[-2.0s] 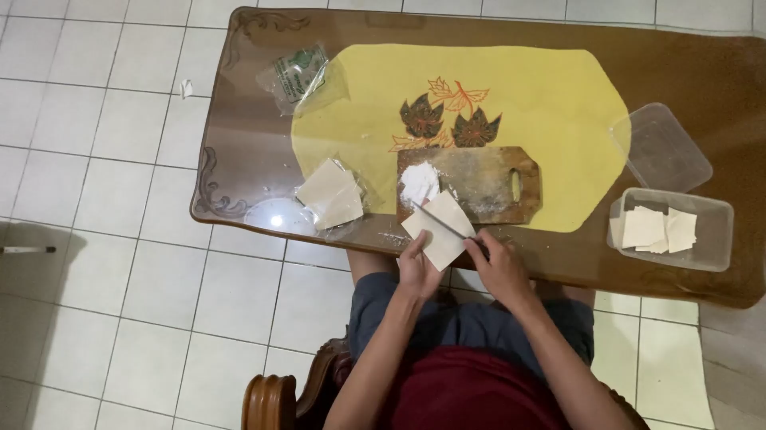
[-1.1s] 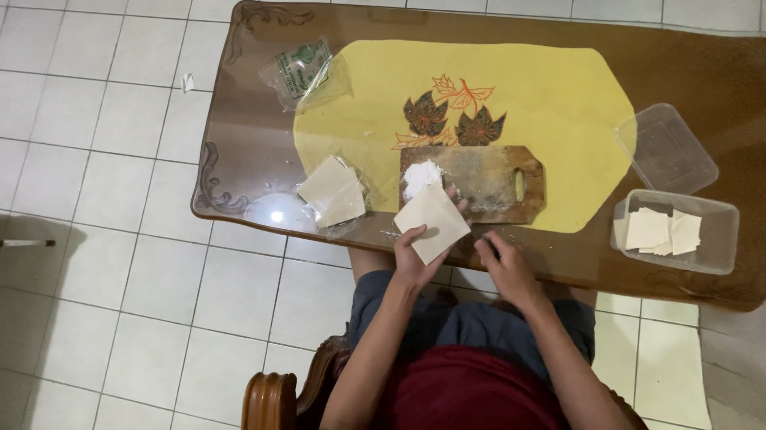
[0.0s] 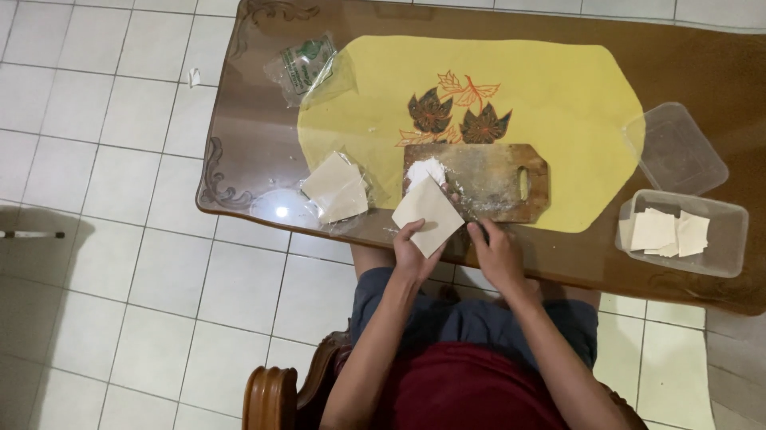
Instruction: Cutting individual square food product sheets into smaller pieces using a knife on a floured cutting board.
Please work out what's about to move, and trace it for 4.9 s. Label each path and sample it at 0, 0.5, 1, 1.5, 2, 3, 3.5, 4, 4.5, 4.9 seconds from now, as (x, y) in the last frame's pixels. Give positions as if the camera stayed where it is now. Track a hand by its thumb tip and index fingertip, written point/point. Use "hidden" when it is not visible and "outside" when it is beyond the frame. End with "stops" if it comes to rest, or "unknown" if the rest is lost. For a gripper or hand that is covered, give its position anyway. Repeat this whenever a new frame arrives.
black-handled kitchen knife: (461, 209) (455, 209) (442, 220) (453, 218) (452, 210) (460, 217) (452, 219) (518, 186) (499, 174) (455, 238)
square dough sheet: (427, 217) (425, 216) (428, 219) (429, 219) (427, 216) (422, 213) (423, 215) (462, 203) (464, 223) (443, 209)
left hand: (424, 219)/(431, 208) (425, 214)/(430, 199) (431, 213)/(437, 193) (433, 212)/(439, 194) (430, 210)/(436, 191) (419, 220)/(423, 202) (428, 208)/(435, 188) (447, 214)/(456, 192) (461, 215)/(472, 215) (437, 215)/(444, 193)
right hand: (470, 221)/(474, 222) (461, 226)/(468, 226) (453, 231)/(459, 235) (461, 231)/(465, 242) (462, 228)/(467, 238) (467, 228)/(475, 228) (460, 234)/(466, 232) (484, 213)/(490, 221) (484, 204)/(492, 203) (477, 252)/(469, 264)

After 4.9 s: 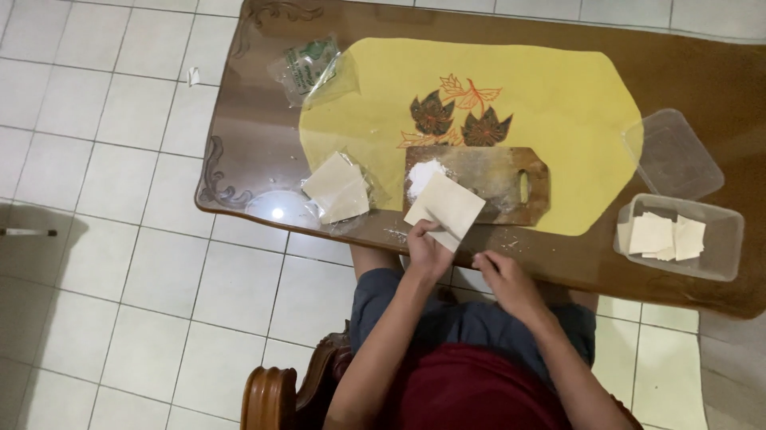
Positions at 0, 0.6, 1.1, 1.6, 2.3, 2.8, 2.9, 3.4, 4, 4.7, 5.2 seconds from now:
black-handled kitchen knife: (457, 239) (445, 227) (465, 206) (462, 210) (478, 206) (449, 236) (454, 228) (450, 241) (472, 215) (453, 227) (475, 214)
square dough sheet: (445, 210) (436, 204) (435, 206) (437, 207) (433, 208) (429, 206) (433, 203) (429, 203) (431, 204) (430, 206) (435, 209)
right hand: (479, 253)/(470, 266) (465, 241)/(467, 245) (479, 221)/(477, 226) (472, 225)/(470, 230) (487, 218)/(476, 225) (466, 248)/(459, 267) (473, 244)/(464, 261) (466, 250)/(457, 257) (475, 231)/(466, 239) (461, 236)/(459, 237) (485, 225)/(482, 228)

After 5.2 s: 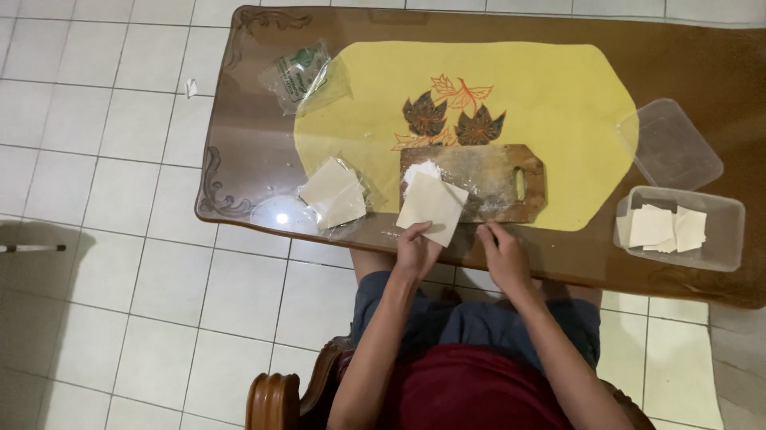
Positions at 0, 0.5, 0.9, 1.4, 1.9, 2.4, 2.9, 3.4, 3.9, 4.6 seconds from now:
black-handled kitchen knife: (472, 213) (463, 214) (465, 214) (467, 215) (465, 219) (512, 211) (472, 217) (487, 205) (479, 194) (484, 225)
square dough sheet: (432, 209) (439, 214) (445, 217) (448, 222) (445, 227) (396, 239) (392, 249) stops
left hand: (431, 222)/(438, 200) (435, 226)/(440, 204) (442, 227)/(449, 212) (445, 228)/(450, 216) (444, 230)/(452, 219) (377, 238)/(391, 226) (372, 247)/(386, 234) (371, 250)/(385, 236) stops
right hand: (482, 223)/(480, 225) (478, 222)/(478, 230) (474, 225)/(477, 236) (476, 223)/(477, 230) (476, 226)/(478, 231) (515, 242)/(521, 218) (474, 253)/(475, 232) (486, 243)/(488, 221) (480, 233)/(481, 210) (486, 269)/(485, 244)

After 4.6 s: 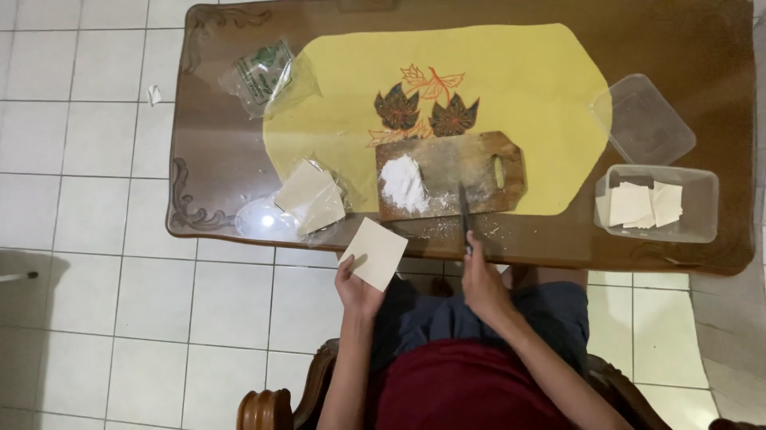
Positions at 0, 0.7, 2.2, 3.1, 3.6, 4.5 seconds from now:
black-handled kitchen knife: (464, 217) (433, 204) (535, 213) (515, 168) (501, 182) (495, 186)
square dough sheet: (373, 253) (372, 256) (462, 183) (456, 180) stops
left hand: (353, 253)/(370, 241) (350, 255)/(366, 241) (453, 185)/(444, 156) (463, 212)/(461, 188) (463, 208)/(458, 185) (463, 209)/(459, 179)
right hand: (470, 262)/(467, 236) (434, 242)/(434, 220) (532, 253)/(540, 230) (509, 201)/(517, 182) (500, 207)/(500, 186) (496, 210)/(495, 189)

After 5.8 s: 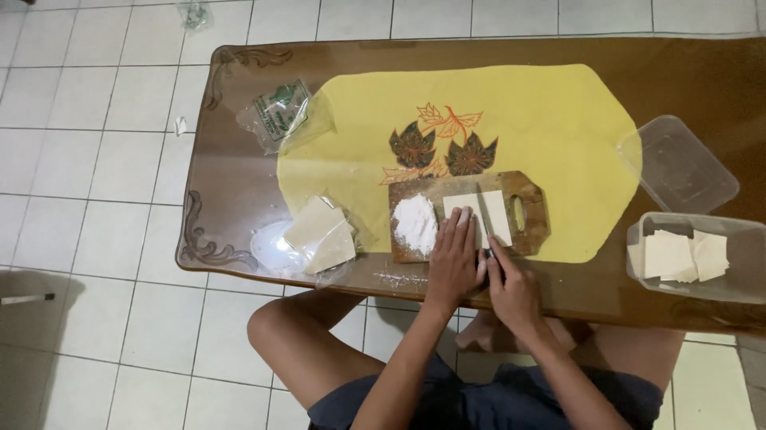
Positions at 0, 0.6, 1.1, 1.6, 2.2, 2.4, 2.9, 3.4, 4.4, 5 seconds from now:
black-handled kitchen knife: (486, 223) (481, 223) (480, 219) (479, 222) (479, 220) (478, 217) (479, 220) (480, 228) (481, 240) (480, 234)
right hand: (492, 261)/(486, 237) (483, 261)/(478, 234) (484, 262)/(478, 236) (486, 265)/(479, 239) (484, 265)/(478, 241) (484, 260)/(477, 235) (484, 264)/(480, 238) (485, 272)/(484, 246) (488, 285)/(486, 257) (485, 276)/(485, 251)

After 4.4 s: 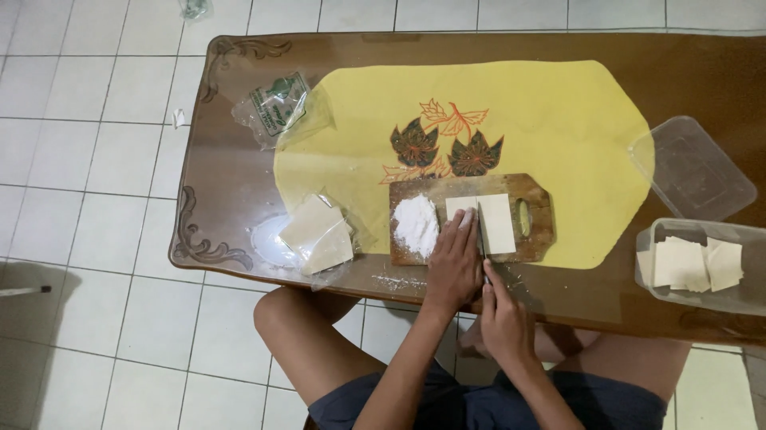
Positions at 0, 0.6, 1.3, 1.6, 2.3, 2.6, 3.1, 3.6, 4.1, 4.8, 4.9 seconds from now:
black-handled kitchen knife: (482, 244) (482, 237) (485, 260) (483, 249) (482, 235) (480, 219) (485, 259) (493, 287) (491, 291) (494, 296) (494, 297)
square dough sheet: (480, 225) (480, 225) (480, 225) (480, 225) (480, 225) (480, 225) (480, 225) (480, 225) (480, 225) (496, 224) (501, 224)
left hand: (480, 251)/(477, 216) (484, 250)/(477, 215) (480, 251)/(478, 216) (481, 250)/(477, 214) (478, 253)/(477, 215) (478, 252)/(475, 215) (478, 250)/(477, 214) (458, 248)/(470, 217) (456, 214)/(462, 193) (492, 202)/(510, 205) (509, 207)/(521, 201)
right hand: (488, 290)/(487, 261) (486, 281)/(486, 254) (490, 306)/(491, 278) (488, 295)/(488, 267) (487, 277)/(483, 251) (482, 261)/(478, 237) (493, 306)/(493, 277) (500, 340)/(498, 308) (501, 346)/(497, 312) stops

